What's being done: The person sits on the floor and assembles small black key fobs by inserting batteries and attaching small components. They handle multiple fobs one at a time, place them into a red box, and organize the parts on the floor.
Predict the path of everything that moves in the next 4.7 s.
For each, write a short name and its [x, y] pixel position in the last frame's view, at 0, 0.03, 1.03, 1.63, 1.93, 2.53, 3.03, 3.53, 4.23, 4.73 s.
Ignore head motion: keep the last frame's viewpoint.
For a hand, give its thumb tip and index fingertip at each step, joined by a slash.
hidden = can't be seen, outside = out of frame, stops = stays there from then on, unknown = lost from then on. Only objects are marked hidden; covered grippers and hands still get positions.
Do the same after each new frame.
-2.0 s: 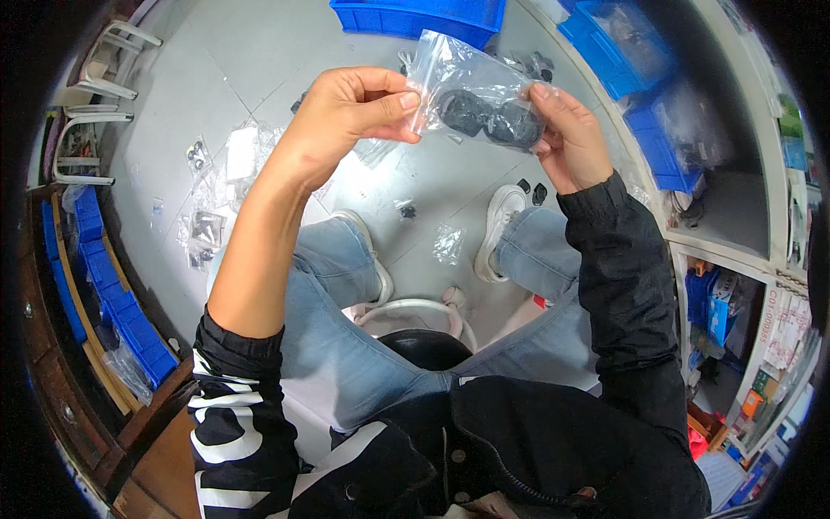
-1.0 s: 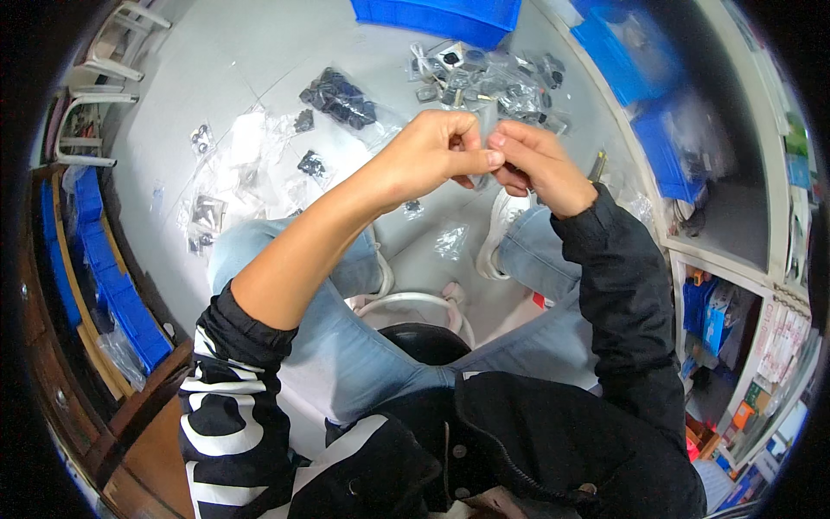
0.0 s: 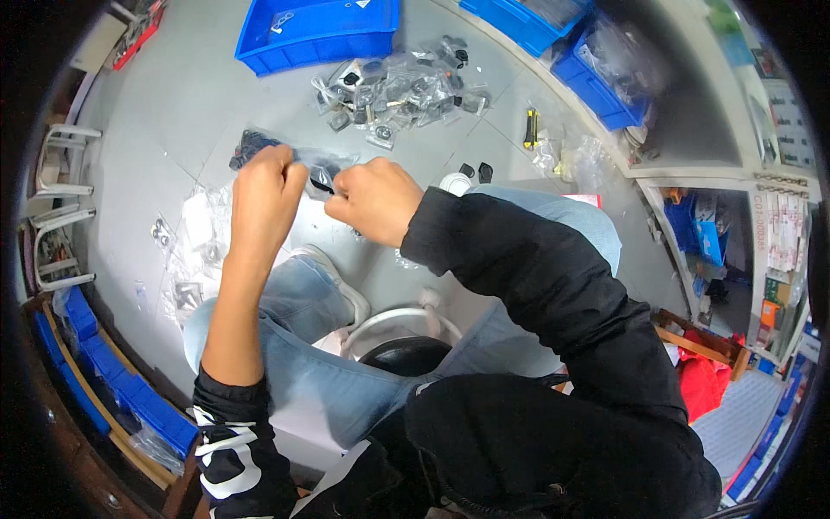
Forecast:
clear zip bag: [322, 175] [324, 175] [291, 117] [300, 113] [303, 111] [326, 109] [341, 110] [347, 111] [347, 102] [337, 100]
black key fob shells: [320, 184] [324, 184] [325, 129] [312, 134] [312, 123] [332, 122] [352, 120] [354, 127] [346, 122] [338, 122]
left hand: [299, 164]/[291, 168] [301, 167]/[296, 168] [238, 117]/[263, 86] [240, 111]/[268, 75] [242, 112]/[278, 80] [263, 113]/[303, 81] [288, 113]/[326, 93] [302, 120]/[333, 110] [287, 122]/[323, 97] [288, 117]/[326, 96]
right hand: [342, 191]/[361, 194] [343, 192]/[361, 196] [369, 115]/[386, 146] [377, 123]/[366, 127] [389, 112]/[375, 124] [407, 88]/[395, 115] [412, 79]/[390, 104] [411, 80]/[403, 98] [437, 60]/[405, 87] [405, 53]/[381, 68]

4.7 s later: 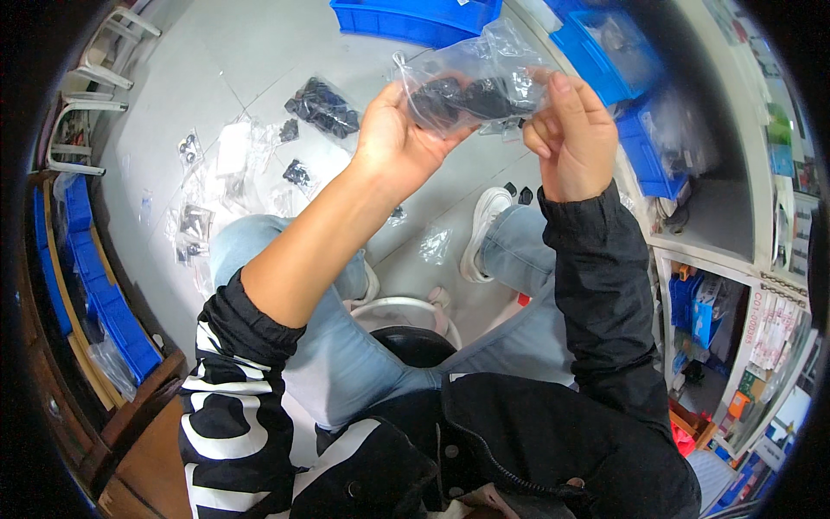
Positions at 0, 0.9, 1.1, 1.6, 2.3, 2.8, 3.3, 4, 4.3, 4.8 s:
clear zip bag: [475, 80] [504, 64] [505, 65] [509, 61] [494, 66] [524, 53] [536, 55] [477, 49] [487, 38] [631, 225]
black key fob shells: [467, 100] [463, 109] [455, 106] [443, 107] [437, 97] [442, 88] [432, 80] [444, 76] [424, 87] [392, 80]
left hand: [411, 74]/[453, 72] [424, 90]/[477, 72] [407, 76]/[465, 63] [404, 78]/[457, 68] [401, 76]/[446, 60] [402, 66]/[449, 53] [393, 64]/[439, 44] [404, 63]/[444, 40] [393, 64]/[429, 47] [371, 61]/[420, 43]
right hand: [564, 74]/[532, 74] [581, 39]/[566, 48] [582, 41]/[568, 52] [583, 47]/[570, 52] [541, 59]/[547, 67] [512, 65]/[510, 76] [520, 71]/[523, 77] [475, 99]/[488, 79] [519, 76]/[520, 75] [661, 243]/[644, 223]

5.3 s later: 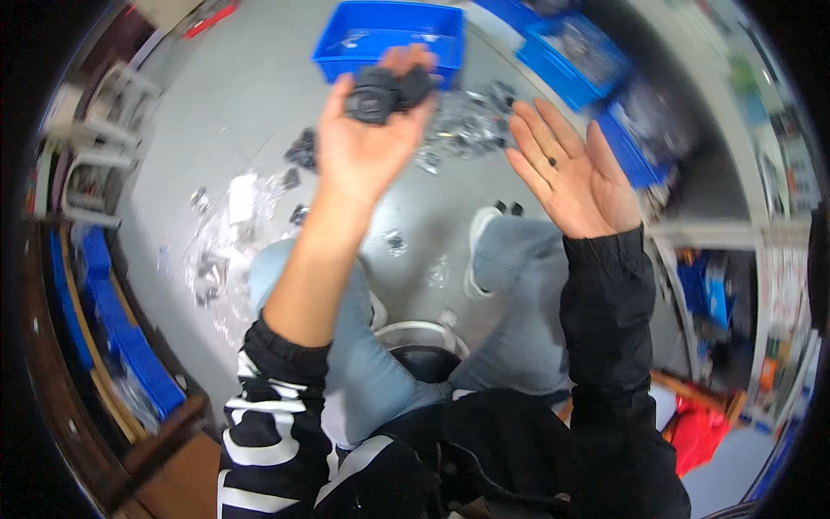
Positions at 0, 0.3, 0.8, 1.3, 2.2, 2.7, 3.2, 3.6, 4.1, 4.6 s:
black key fob shells: [386, 93] [388, 108] [397, 112] [379, 127] [389, 121] [419, 87] [410, 105] [401, 109] [417, 87] [390, 162]
small black buttons: hidden hidden hidden hidden hidden [411, 129] [403, 136] [398, 142] [391, 149] [349, 175]
left hand: [351, 81]/[399, 50] [352, 93]/[402, 61] [361, 98]/[405, 68] [357, 91]/[406, 65] [366, 100]/[407, 67] [371, 99]/[406, 74] [369, 100]/[410, 80] [371, 102]/[406, 86] [358, 114]/[388, 108] [256, 135]/[268, 157]
right hand: [597, 125]/[536, 105] [444, 107]/[437, 97] [429, 121]/[445, 103] [411, 176]/[397, 157] [399, 144]/[410, 122] [439, 83]/[440, 86] [414, 109]/[432, 101] [394, 122]/[411, 107] [430, 88]/[437, 104] [396, 167]/[399, 168]

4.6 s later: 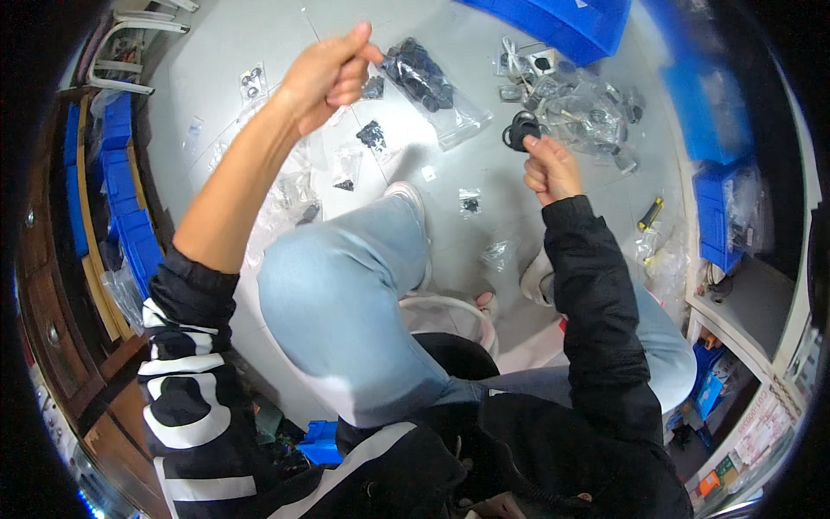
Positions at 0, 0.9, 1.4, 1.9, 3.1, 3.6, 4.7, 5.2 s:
small black buttons: [483, 135] [397, 131] [518, 69] [611, 136] [615, 140] [608, 133] [515, 213] hidden
left hand: [367, 28]/[374, 63] [387, 99]/[411, 108] outside/[565, 2] [559, 50]/[648, 72] [561, 40]/[654, 76] [551, 38]/[649, 69] [294, 89]/[312, 106] [388, 156]/[387, 158]
right hand: [529, 141]/[529, 143] [468, 115]/[470, 125] [592, 117]/[591, 95] [648, 168]/[636, 145] [615, 164]/[624, 153] [619, 159]/[621, 133] [510, 189]/[503, 198] [418, 167]/[415, 170]

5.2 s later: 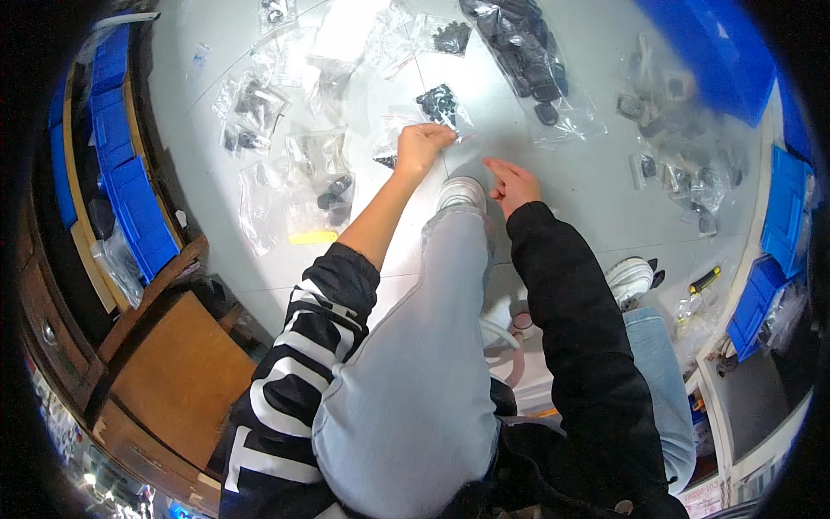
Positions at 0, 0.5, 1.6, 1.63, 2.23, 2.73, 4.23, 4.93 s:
small bag of tiny screws: [385, 151] [385, 151] [385, 151] [385, 151] [385, 151] [393, 148] [429, 141] [429, 135]
left hand: [454, 134]/[452, 135] [452, 148]/[444, 138] [445, 130]/[444, 127] [446, 128]/[444, 125] [336, 137]/[359, 138] [378, 127]/[386, 134] [386, 159]/[413, 161] [357, 133]/[411, 141]
right hand: [492, 161]/[485, 161] [466, 146]/[469, 146] [481, 117]/[464, 117] [481, 117]/[464, 117] [434, 142]/[433, 133] [418, 150]/[415, 145] [430, 166]/[442, 170] [419, 155]/[430, 162]

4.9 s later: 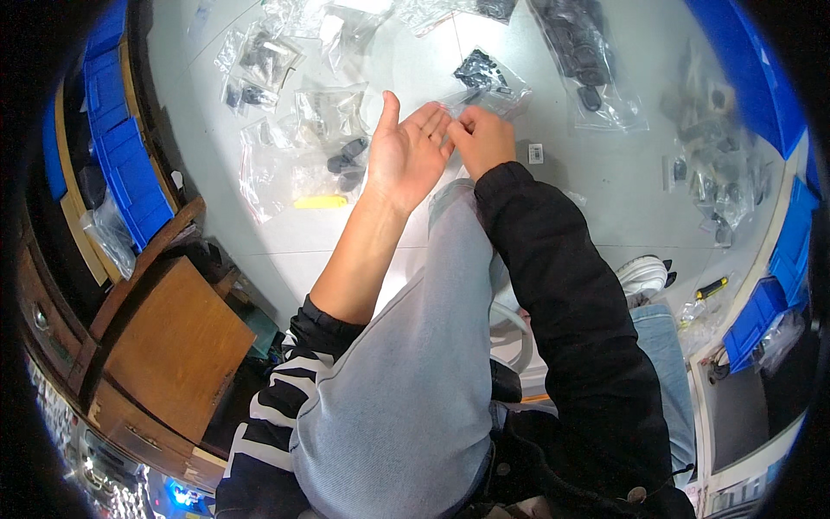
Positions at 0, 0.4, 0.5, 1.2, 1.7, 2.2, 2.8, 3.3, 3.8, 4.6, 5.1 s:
small bag of tiny screws: [460, 103] [452, 105] [450, 106] [436, 104] [416, 83] stops
small empty clear bag: hidden hidden hidden hidden [564, 267] [564, 267] [564, 267] [564, 267] [558, 297] [545, 184] [547, 191]
left hand: [384, 92]/[441, 107] [385, 89]/[443, 103] [386, 89]/[442, 104] [427, 113]/[424, 108] [387, 68]/[369, 52] [486, 111]/[513, 98] [513, 160]/[539, 145] [513, 210]/[531, 194] [524, 195]/[540, 189] [513, 169]/[522, 161] [505, 161]/[519, 152]
right hand: [449, 123]/[459, 131] [439, 127]/[448, 136] [437, 130]/[446, 136] [474, 124]/[476, 130] [616, 113]/[609, 114] [573, 196]/[590, 180] [552, 245]/[574, 230] [527, 302]/[558, 285] [543, 281]/[542, 290] [512, 173]/[518, 174] [529, 186]/[532, 186]

